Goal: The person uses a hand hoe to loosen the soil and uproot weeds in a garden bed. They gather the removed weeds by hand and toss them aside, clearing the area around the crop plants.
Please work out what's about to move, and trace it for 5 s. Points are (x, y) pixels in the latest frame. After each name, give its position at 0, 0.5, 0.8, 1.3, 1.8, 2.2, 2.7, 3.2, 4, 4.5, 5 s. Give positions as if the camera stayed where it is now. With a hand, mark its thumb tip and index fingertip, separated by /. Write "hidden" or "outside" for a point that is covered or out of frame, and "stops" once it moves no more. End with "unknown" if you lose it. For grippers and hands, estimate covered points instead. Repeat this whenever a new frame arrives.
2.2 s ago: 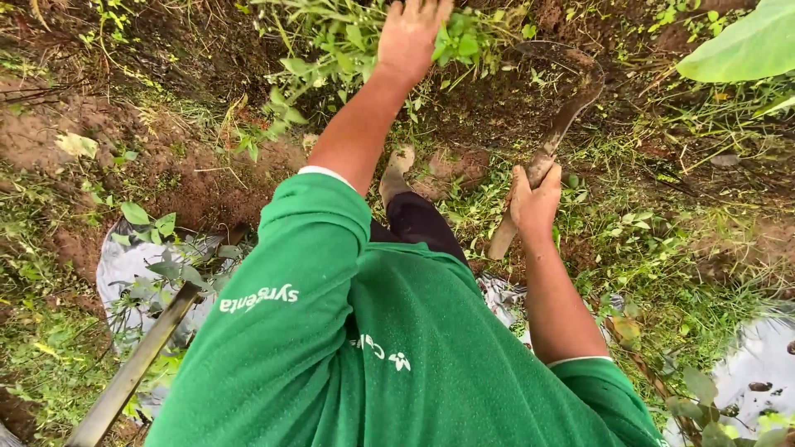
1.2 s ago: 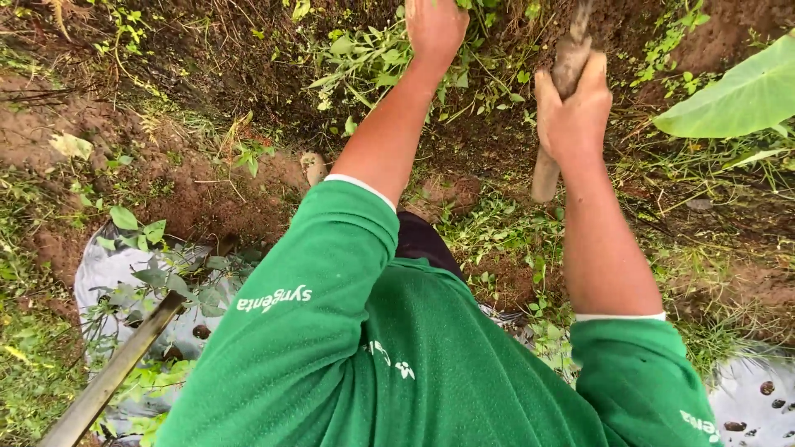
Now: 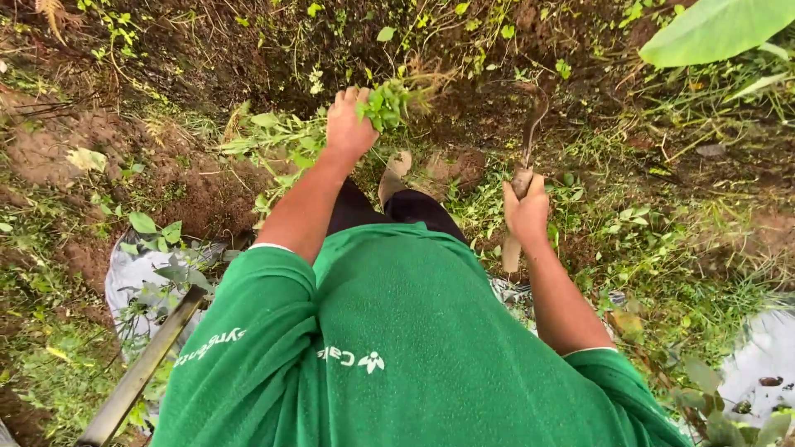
curved sickle with wooden handle: (525, 169) (512, 188) (506, 230) (575, 232) (633, 174) (590, 51) (562, 104) (557, 105) (519, 102) (348, 119) (228, 81)
bunch of leafy green weeds: (335, 127) (302, 123) (338, 131) (455, 81) (460, 59) (428, 63) (429, 95) (381, 114) (314, 125) (206, 123) (189, 143)
left hand: (363, 122)/(368, 97) (330, 134)/(330, 99) (363, 139)/(381, 113) (468, 91)/(469, 55) (500, 31)/(494, 43) (470, 55)/(485, 18) (441, 104)/(477, 60) (392, 122)/(416, 87) (333, 138)/(333, 122) (187, 102)/(188, 112) (149, 155)/(166, 141)
right hand: (505, 186)/(518, 185) (489, 198)/(502, 207) (482, 235)/(491, 246) (548, 243)/(558, 248) (602, 193)/(623, 191) (580, 85)/(593, 80) (562, 133)/(567, 125) (540, 131)/(554, 128) (506, 139)/(517, 136) (317, 153)/(336, 122) (232, 107)/(218, 101)

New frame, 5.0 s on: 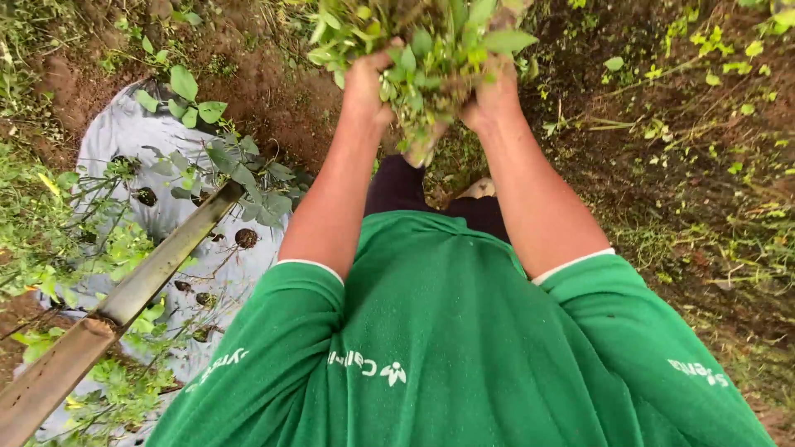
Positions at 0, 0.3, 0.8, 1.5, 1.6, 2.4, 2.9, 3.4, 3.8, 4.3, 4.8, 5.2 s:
curved sickle with wooden handle: (503, 22) (444, 20) (444, 49) (581, 54) (603, 76) (511, 98) (427, 50) (475, 77) (459, 49) (458, 75) (460, 71) (524, 62)
bunch of leafy green weeds: (422, 56) (408, 75) (422, 107) (427, 103) (428, 102) (467, 85) (375, 29) (316, 18) (354, 31) (415, 66) (420, 47) (363, 8)
left hand: (396, 48)/(403, 40) (405, 71)/(398, 69) (425, 108)/(403, 104) (411, 110)/(412, 115) (406, 108)/(407, 109) (489, 144)/(449, 109) (373, 64)/(358, 36) outside (317, 2)/(348, 11) (399, 84)/(395, 76) (404, 81)/(380, 22) (347, 32)/outside
right hand: (482, 47)/(473, 33) (411, 45)/outside (406, 84)/(430, 50) (532, 77)/(557, 44) (552, 100)/(578, 70) (476, 110)/(491, 102) (383, 75)/(411, 69) (433, 96)/(454, 88) (419, 60)/(433, 38) (464, 58)/(487, 32) (469, 53)/(471, 57) (493, 88)/(504, 80)

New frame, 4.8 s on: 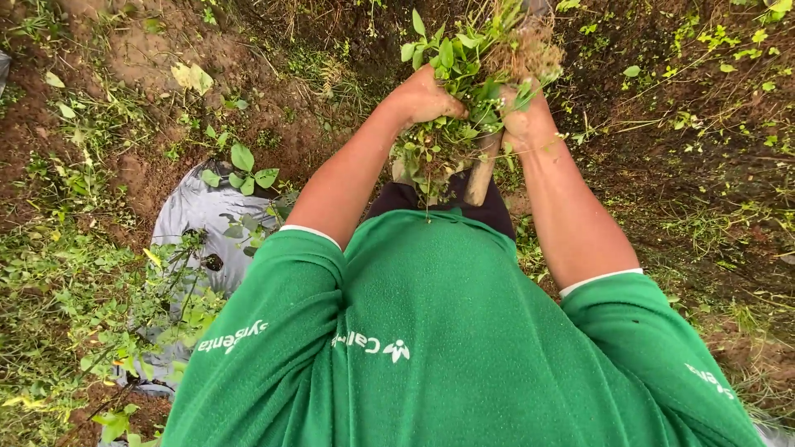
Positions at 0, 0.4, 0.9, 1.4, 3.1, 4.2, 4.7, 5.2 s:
curved sickle with wooden handle: (502, 102) (560, 83) outside outside outside outside outside (405, 60)
bunch of leafy green weeds: (470, 89) (414, 69) outside outside hidden outside outside (326, 28)
left hand: (467, 117)/(437, 76) (403, 90)/(402, 51) outside outside unknown
right hand: (508, 86)/(510, 89) (536, 110)/(545, 101) outside outside outside outside (410, 22)/(408, 17) (411, 86)/(419, 83)

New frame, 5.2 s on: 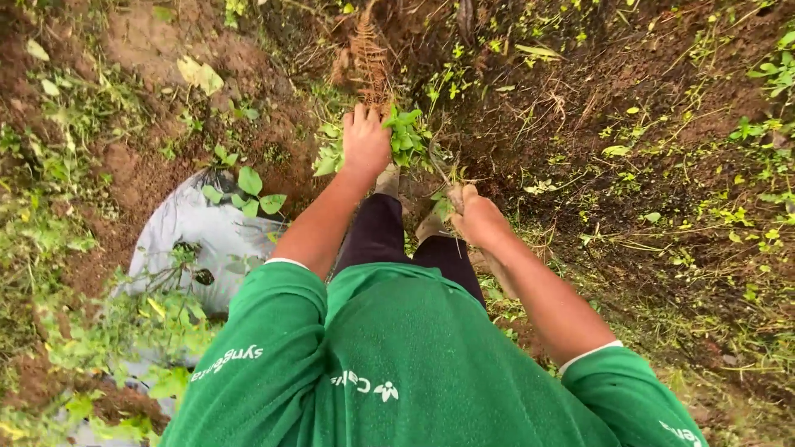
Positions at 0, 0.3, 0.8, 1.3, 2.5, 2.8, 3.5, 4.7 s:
curved sickle with wooden handle: (453, 189) (461, 225) (469, 270) (537, 290) (505, 169) (503, 225) (492, 201) (509, 283)
bunch of leafy green weeds: (379, 137) (385, 188) (396, 247) (469, 251) (445, 186) (451, 211) (458, 204) (456, 261)
left hand: (378, 136)/(386, 124) (384, 187)/(388, 177) (395, 251)/(396, 237) (477, 255)/(475, 245) (449, 199)/(447, 192) (454, 214)/(449, 206) (472, 217)/(463, 205) (460, 255)/(456, 251)
right hand: (455, 219)/(462, 211) (468, 260)/(477, 250) (477, 300)/(488, 289) (534, 316)/(543, 307) (494, 193)/(506, 176) (500, 241)/(502, 240) (493, 218)/(498, 205) (508, 303)/(518, 287)

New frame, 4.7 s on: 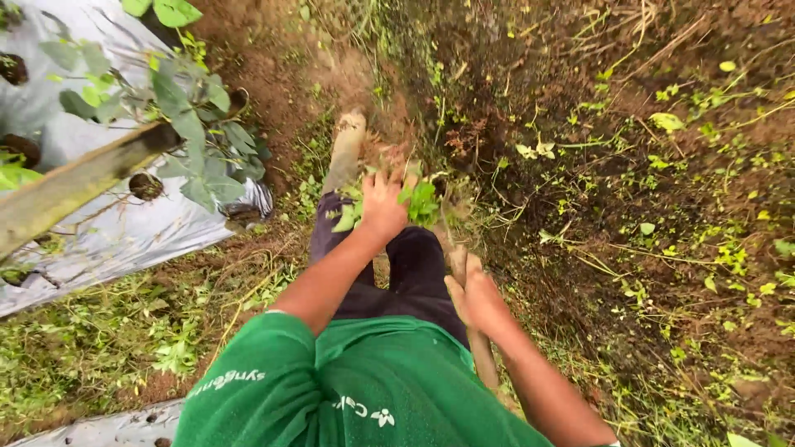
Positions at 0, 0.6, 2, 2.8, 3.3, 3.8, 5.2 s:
curved sickle with wooden handle: (456, 248) (404, 25) outside outside outside outside outside
bunch of leafy green weeds: (397, 201) (354, 0) outside outside outside outside outside
left hand: (406, 196)/(403, 189) (353, 13)/outside outside outside outside outside outside
right hand: (446, 271)/(462, 259) (397, 58)/(412, 47) outside outside outside outside outside

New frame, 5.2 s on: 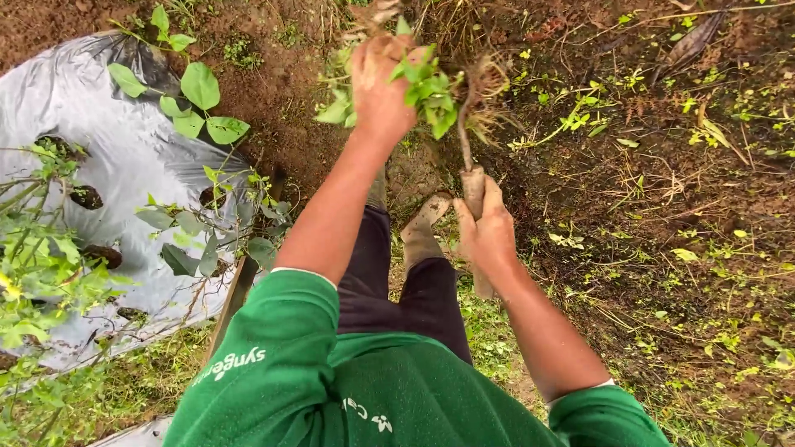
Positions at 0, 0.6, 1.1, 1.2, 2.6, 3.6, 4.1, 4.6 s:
curved sickle with wooden handle: (471, 170) (545, 152) (583, 183) (587, 183) (494, 150) (468, 178) (515, 277) (572, 369)
bunch of leafy green weeds: (397, 89) (439, 108) (493, 87) (497, 80) (389, 96) (374, 116) (352, 196) (426, 262)
left hand: (408, 93)/(420, 76) (443, 135)/(442, 116) (505, 92)/(453, 56) (502, 83)/(458, 57) (391, 104)/(399, 102) (381, 120)/(386, 118) (350, 208)/(349, 203) (426, 269)/(422, 259)
right hand: (458, 204)/(484, 177) (514, 176)/(551, 159) (545, 202)/(580, 187) (549, 202)/(585, 185) (480, 183)/(497, 171) (455, 209)/(476, 196) (495, 308)/(519, 286) (553, 390)/(570, 371)

